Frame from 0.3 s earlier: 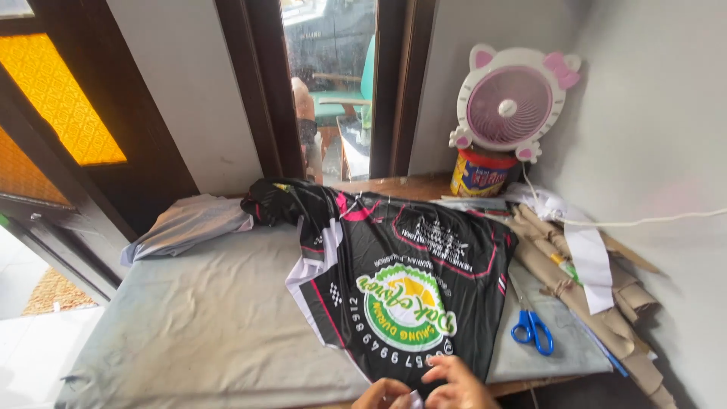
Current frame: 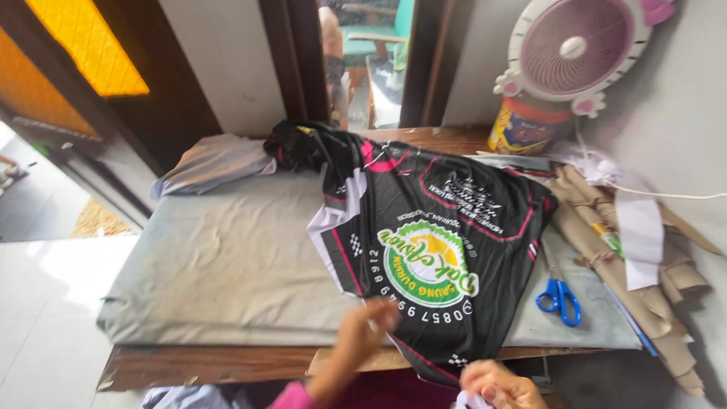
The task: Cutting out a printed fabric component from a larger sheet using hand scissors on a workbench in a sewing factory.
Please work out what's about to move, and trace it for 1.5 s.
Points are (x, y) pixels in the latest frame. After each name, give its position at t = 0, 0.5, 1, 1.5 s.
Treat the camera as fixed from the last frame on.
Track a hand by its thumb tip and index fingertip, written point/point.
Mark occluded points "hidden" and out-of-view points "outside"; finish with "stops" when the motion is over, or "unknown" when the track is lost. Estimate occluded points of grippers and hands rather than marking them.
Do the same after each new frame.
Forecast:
black printed jersey fabric: (432, 244) (429, 238) (411, 242) (410, 232)
left hand: (390, 316)/(396, 307) (319, 222)/(314, 220) (276, 208)/(276, 222) (280, 211)/(288, 214)
right hand: (478, 381)/(470, 388) (484, 335)/(487, 340) (464, 334)/(474, 327) (511, 297)/(513, 303)

